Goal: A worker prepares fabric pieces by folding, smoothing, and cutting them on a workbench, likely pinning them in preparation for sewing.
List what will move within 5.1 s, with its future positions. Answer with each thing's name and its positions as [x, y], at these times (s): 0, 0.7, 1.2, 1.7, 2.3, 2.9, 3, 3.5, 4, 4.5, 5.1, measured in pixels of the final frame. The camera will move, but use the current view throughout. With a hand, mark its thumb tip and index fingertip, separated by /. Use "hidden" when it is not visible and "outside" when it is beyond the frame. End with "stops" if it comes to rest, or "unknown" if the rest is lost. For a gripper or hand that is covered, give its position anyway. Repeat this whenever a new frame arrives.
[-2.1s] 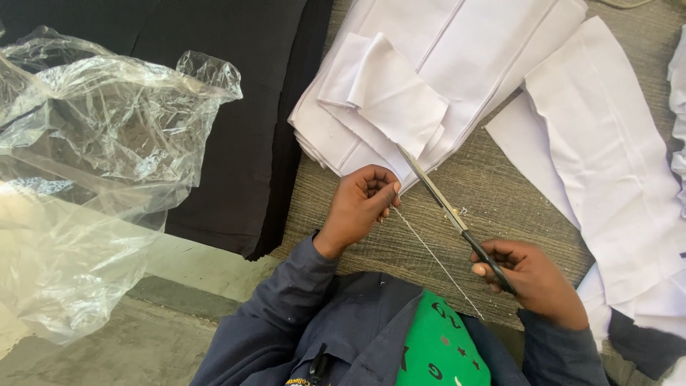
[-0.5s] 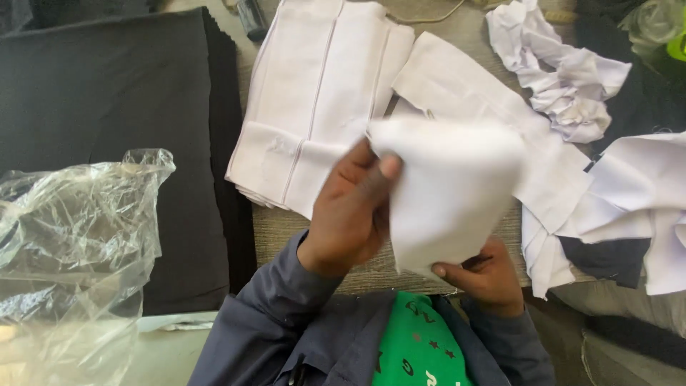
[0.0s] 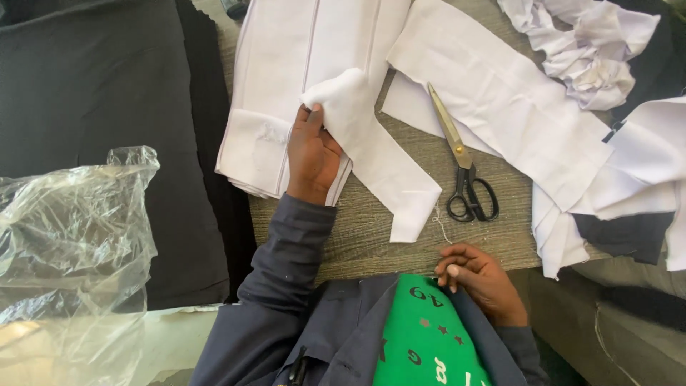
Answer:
black-handled tailor scissors: [463, 161] [463, 161] [463, 161] [463, 161] [471, 176] [456, 214] [460, 220] [484, 216] [479, 205] [446, 241] [451, 249]
wide white fabric strip: [372, 152] [365, 146] [510, 122] [493, 111] stops
loose white thread: [442, 227] [442, 227] [442, 227] [442, 227] [526, 317] [440, 274] stops
left hand: [317, 106]/[320, 95] [314, 110]/[302, 99] [389, 51]/[376, 51] [461, 145]/[464, 130] [470, 194]/[482, 159] [460, 244]/[464, 223] [466, 251]/[466, 232] [499, 254]/[493, 233] [487, 250]/[496, 229] [442, 274]/[450, 264] [442, 291]/[445, 270]
right hand: [450, 266]/[442, 248] [418, 221]/[419, 215] [667, 200]/[674, 183] [502, 242]/[504, 237] [559, 350]/[563, 350] [504, 375]/[518, 367] [496, 380]/[511, 371] outside [450, 357]/[463, 341] [511, 311]/[521, 309] outside/[678, 378]

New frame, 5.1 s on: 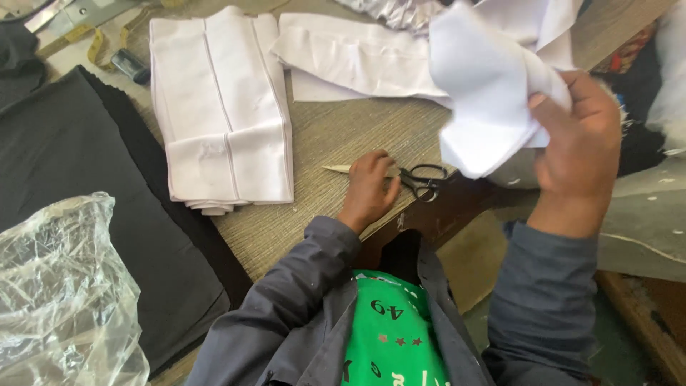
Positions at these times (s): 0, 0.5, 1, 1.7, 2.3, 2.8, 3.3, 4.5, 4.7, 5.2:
black-handled tailor scissors: [400, 175] [421, 191] stops
white fabric strip: [495, 86] [393, 156] [362, 147] [373, 146] [378, 135] [392, 130] [392, 110] [388, 119] [376, 114] [391, 99]
white fabric strip: [498, 145] [406, 170] [357, 178] [373, 164] [435, 108] stops
left hand: [397, 179]/[391, 164] [360, 185]/[367, 177] [251, 136]/[252, 137] [302, 151]/[291, 137] [284, 128]/[280, 115] [280, 136]/[274, 134] [390, 109]/[391, 95] [463, 111]/[477, 96] [437, 100]/[440, 85] [451, 105]/[449, 109]
right hand: [529, 102]/[528, 86] [429, 139]/[421, 140] [460, 149]/[461, 142] [453, 166]/[455, 162] [453, 146]/[455, 144] [480, 131]/[484, 132] [463, 126]/[450, 122] [460, 134]/[452, 136] stops

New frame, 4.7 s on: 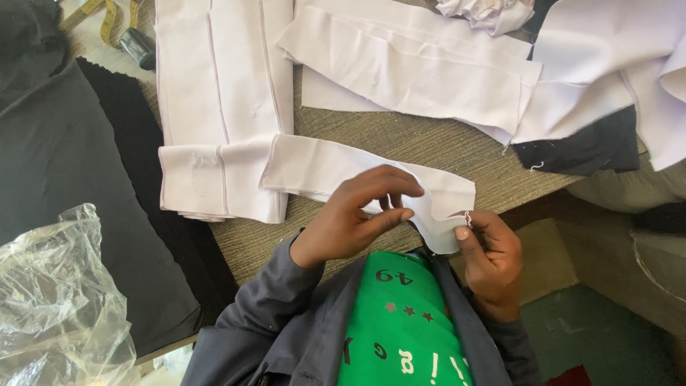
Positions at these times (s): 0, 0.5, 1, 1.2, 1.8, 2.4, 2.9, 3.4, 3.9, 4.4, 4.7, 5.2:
white fabric strip: [364, 172] [377, 170] [430, 193] [420, 190] [423, 180] [432, 176] [441, 170] [398, 170] [368, 175] [363, 168] [365, 165] [367, 174]
left hand: [415, 215]/[426, 192] [443, 212]/[442, 213] [385, 185]/[382, 159] [321, 160]/[318, 146] [298, 156]/[297, 151] [316, 161]/[316, 162] [321, 162]/[322, 160] [253, 146]/[244, 152] [241, 155]/[238, 159] [434, 208]/[441, 184] [450, 212]/[453, 212] [449, 230]/[451, 232]
right hand: [464, 226]/[457, 220] [462, 228]/[460, 219] [537, 211]/[542, 203] [528, 208]/[534, 199] [542, 203]/[545, 197] [543, 194]/[554, 178] [540, 183]/[558, 167] [541, 203]/[540, 199] [483, 212]/[482, 204] [460, 219]/[462, 213] [464, 228]/[464, 216] [469, 237]/[456, 235]

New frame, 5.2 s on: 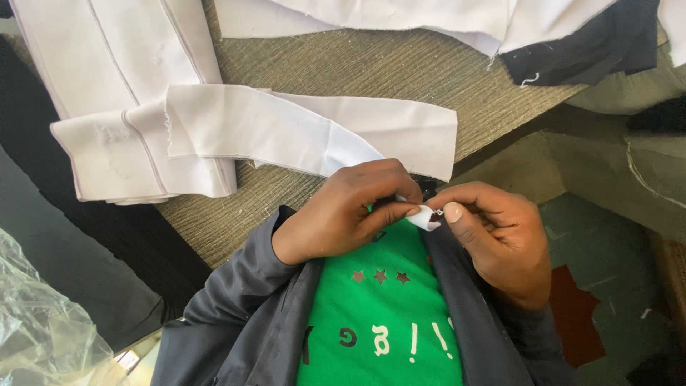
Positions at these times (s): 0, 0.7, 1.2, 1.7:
left hand: [421, 207]/[423, 207] [406, 231]/[405, 225] [409, 241]/[409, 235] [410, 241]/[410, 234]
right hand: [448, 205]/[432, 203] [426, 225]/[428, 235] [437, 228]/[434, 233] [422, 235]/[421, 242]

